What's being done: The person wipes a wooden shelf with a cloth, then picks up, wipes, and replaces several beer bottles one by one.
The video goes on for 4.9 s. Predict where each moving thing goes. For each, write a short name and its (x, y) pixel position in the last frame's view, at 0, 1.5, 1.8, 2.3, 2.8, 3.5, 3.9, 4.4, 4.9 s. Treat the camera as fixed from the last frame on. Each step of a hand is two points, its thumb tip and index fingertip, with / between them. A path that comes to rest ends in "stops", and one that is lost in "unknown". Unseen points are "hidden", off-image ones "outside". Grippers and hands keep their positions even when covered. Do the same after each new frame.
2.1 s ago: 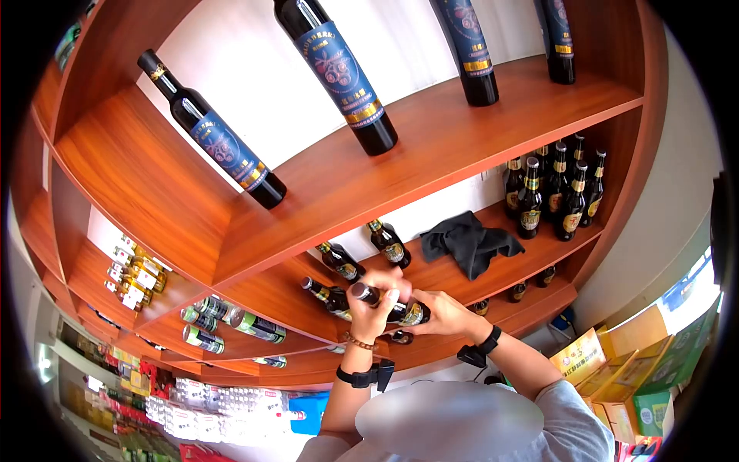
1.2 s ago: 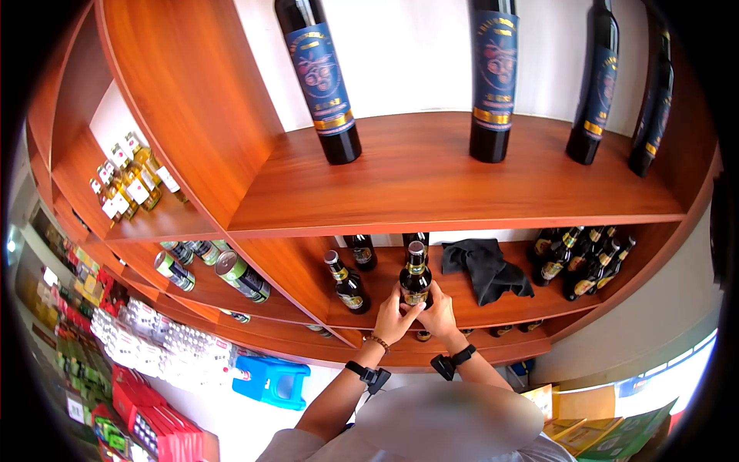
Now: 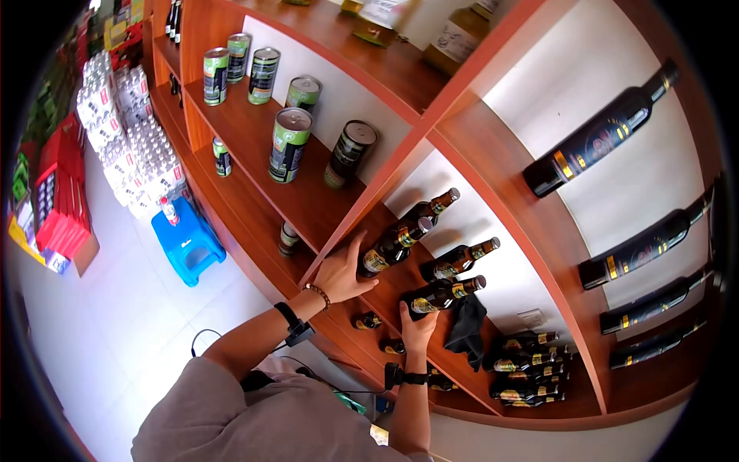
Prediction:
black cloth: (466, 328) (449, 335) (453, 339) (459, 348) (470, 376) (470, 405) (481, 416) (508, 386) (438, 378)
brown beer bottle with gold label: (515, 362) (515, 362) (515, 362) (515, 362) (515, 362) (515, 362) (516, 364) (495, 368) (440, 349)
left hand: (374, 279)/(365, 238) (362, 242)/(346, 203) (362, 220)/(356, 209) (354, 220)/(346, 214) (353, 221)/(339, 201) (500, 370)/(501, 364) (545, 366)/(544, 357) (537, 387)/(536, 376) (511, 361)/(510, 354)
right hand: (402, 303)/(428, 293) (441, 337)/(449, 320) (447, 341)/(456, 326) (451, 345)/(464, 333) (466, 383)/(476, 376) (484, 422)/(486, 408) (484, 430)/(489, 417) (503, 393)/(525, 376) (431, 383)/(449, 356)

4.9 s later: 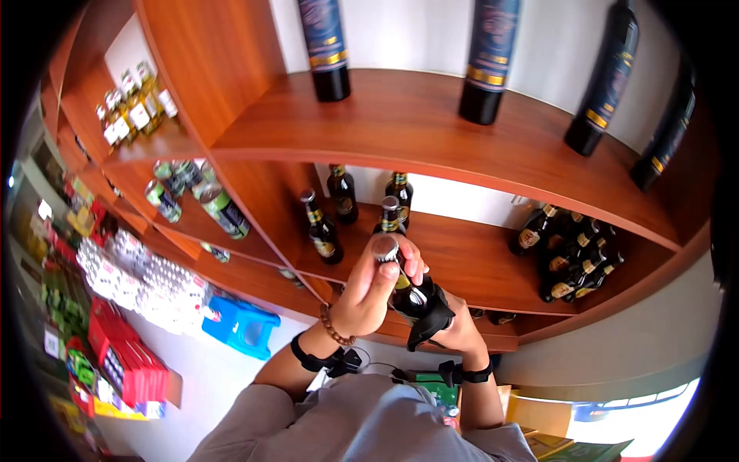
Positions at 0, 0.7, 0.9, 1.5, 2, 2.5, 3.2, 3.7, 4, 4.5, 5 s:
black cloth: (430, 318) (411, 331) (407, 306) (398, 324) (368, 335) (376, 285) (385, 282) (412, 294) (410, 296) (424, 297) (456, 310)
brown beer bottle with gold label: (406, 289) (386, 292) (380, 284) (351, 281) (337, 287) (340, 305) (320, 311) (340, 292) (339, 302) (370, 309) (353, 294)
left hand: (396, 267)/(411, 259) (343, 250)/(356, 248) (336, 259)/(350, 256) (322, 273)/(311, 247) (312, 289)/(295, 264) (332, 299)/(299, 248) (328, 339)/(307, 281) (319, 321)/(304, 275) (333, 318)/(321, 285) (376, 325)/(368, 284) (381, 320)/(357, 268)
right hand: (414, 327)/(420, 290) (381, 337)/(387, 311) (363, 324)/(379, 289) (369, 320)/(373, 296) (347, 313)/(350, 303) (337, 295)/(338, 277) (308, 294)/(312, 276) (377, 286)/(373, 269) (387, 273)/(368, 285) (414, 282)/(395, 291) (494, 290)/(448, 273)

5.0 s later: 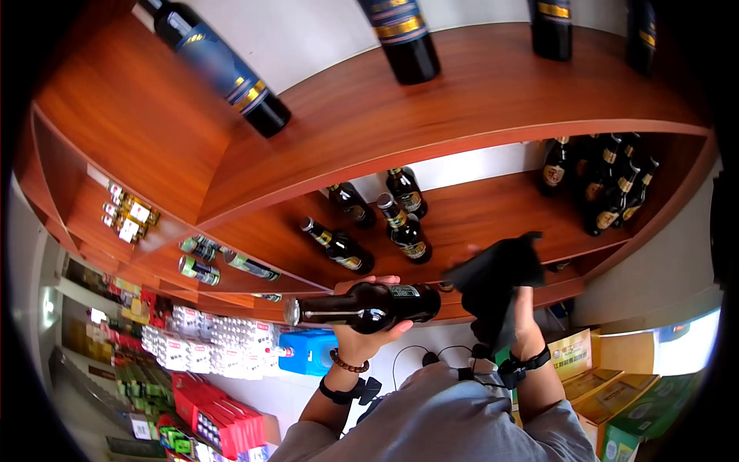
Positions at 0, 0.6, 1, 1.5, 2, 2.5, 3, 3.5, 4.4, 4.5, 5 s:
black cloth: (497, 283) (485, 287) (523, 265) (550, 215) (550, 215) (550, 215) (550, 215) (550, 215) (527, 226) (520, 212) (526, 236)
brown beer bottle with gold label: (375, 307) (471, 298) (493, 258) (495, 226) (494, 185) (470, 188) (472, 188) (467, 179) stops
left hand: (412, 324)/(371, 280) (494, 312)/(476, 268) (509, 279)/(495, 243) (512, 237)/(487, 214) (509, 219)/(476, 185) (474, 211)/(453, 189) (471, 211)/(452, 188) (481, 234)/(451, 205) (364, 326)/(372, 326) (343, 322)/(350, 323) (311, 316)/(315, 319)
right hand: (524, 255)/(470, 251) (493, 278)/(475, 283) (532, 267)/(535, 266) (519, 262)/(535, 212) (488, 213)/(503, 183) (463, 203)/(473, 175) (463, 199)/(474, 174) (474, 203)/(485, 169) (510, 235)/(518, 209) (504, 218)/(511, 191) (510, 232)/(519, 208)

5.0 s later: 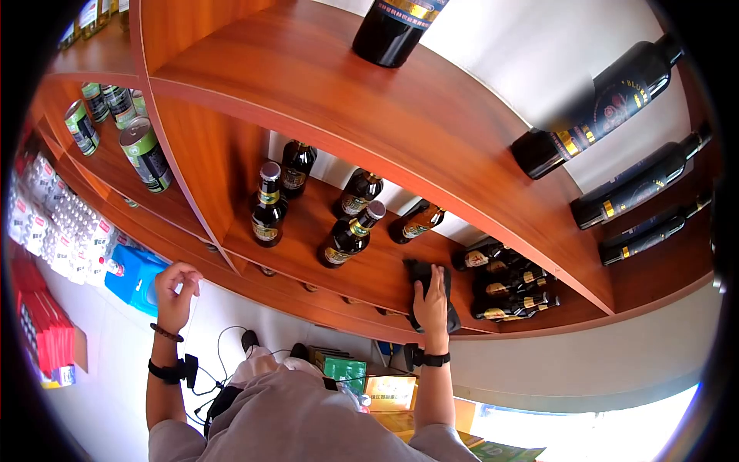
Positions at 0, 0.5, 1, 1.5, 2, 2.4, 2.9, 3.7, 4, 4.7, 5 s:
black cloth: (427, 291) (442, 279) (418, 293) (403, 316) (428, 318) (441, 324) (453, 321) (460, 325) (459, 340) (510, 329) (468, 347)
brown beer bottle with gold label: (477, 255) (477, 255) (477, 255) (477, 255) (477, 255) (477, 255) (477, 255) (477, 255) (482, 248) (456, 289) (417, 298)
left hand: (195, 273)/(196, 278) (181, 244)/(183, 250) (157, 214)/(150, 196) (208, 197)/(180, 168) (215, 184)/(197, 176) (211, 182)/(197, 178) (219, 189)/(202, 182) (499, 270)/(500, 251) (522, 244)/(524, 225) (526, 324)/(522, 303) (523, 328)/(514, 294)
right hand: (419, 282)/(436, 267) (421, 251)/(424, 232) (409, 295)/(417, 274) (407, 317)/(410, 298) (436, 312)/(445, 298) (439, 304)/(453, 292) (436, 296)/(444, 280) (447, 326)/(449, 316) (470, 346)/(464, 328) (485, 335)/(519, 307) (456, 349)/(465, 313)

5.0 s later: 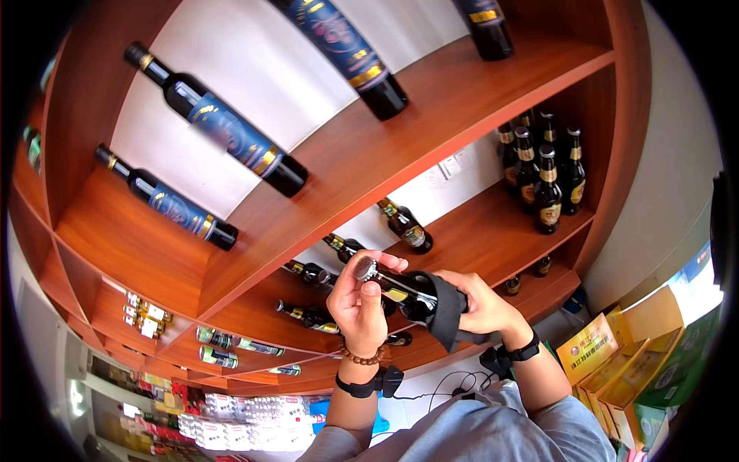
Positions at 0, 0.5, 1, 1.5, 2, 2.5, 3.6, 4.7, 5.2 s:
black cloth: (443, 310) (409, 326) (418, 339) (413, 350) (433, 375) (415, 335) (407, 345) (426, 318) (489, 215)
brown beer bottle with gold label: (410, 295) (380, 313) (371, 325) (368, 338) (396, 349) (395, 331) (386, 333) (384, 326) (357, 345)
left hand: (373, 282)/(381, 252) (329, 307)/(344, 283) (307, 307)/(315, 301) (308, 320)/(322, 316) (384, 352)/(369, 335) (354, 311)/(363, 331) (335, 302)/(341, 330) (309, 350)/(324, 364) (276, 358)/(292, 372)
right hand: (434, 319)/(422, 282) (388, 331)/(382, 309) (400, 362)/(398, 316) (398, 366)/(396, 326) (413, 377)/(395, 356) (396, 354)/(400, 311) (392, 353)/(394, 314) (409, 311)/(402, 309) (494, 206)/(482, 202)

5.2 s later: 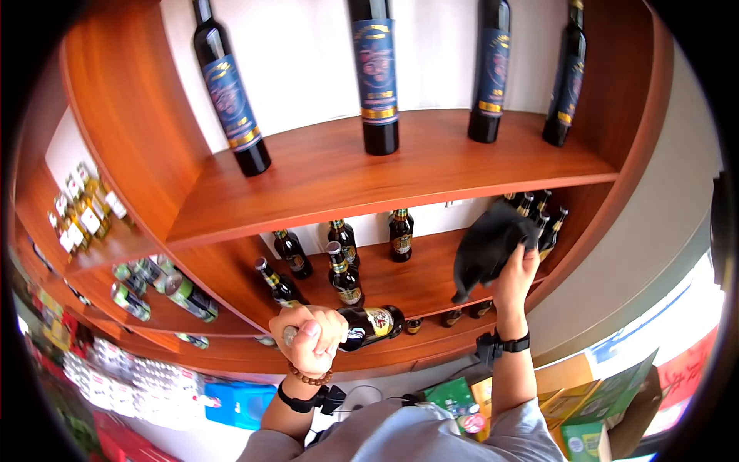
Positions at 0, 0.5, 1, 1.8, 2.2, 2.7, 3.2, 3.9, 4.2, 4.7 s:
black cloth: (491, 245) (452, 263) stops
brown beer bottle with gold label: (360, 327) (302, 352) (404, 289) (399, 265) (408, 264) stops
left hand: (310, 322)/(313, 343) (315, 332)/(313, 346) (276, 331)/(300, 295) (393, 316)/(385, 302) (399, 303)/(385, 285) (402, 299)/(388, 281) (409, 296)/(392, 278) (411, 299)/(395, 279) (393, 289)/(387, 274) (382, 260)/(388, 257)
right hand: (515, 237)/(507, 232) (402, 334)/(402, 282) (387, 317)/(399, 294) (392, 285)/(405, 279) (393, 285)/(401, 276) (390, 289)/(401, 272) (410, 296)/(416, 272) (417, 293)/(417, 272) (442, 265)/(436, 256) (414, 261)/(408, 247)

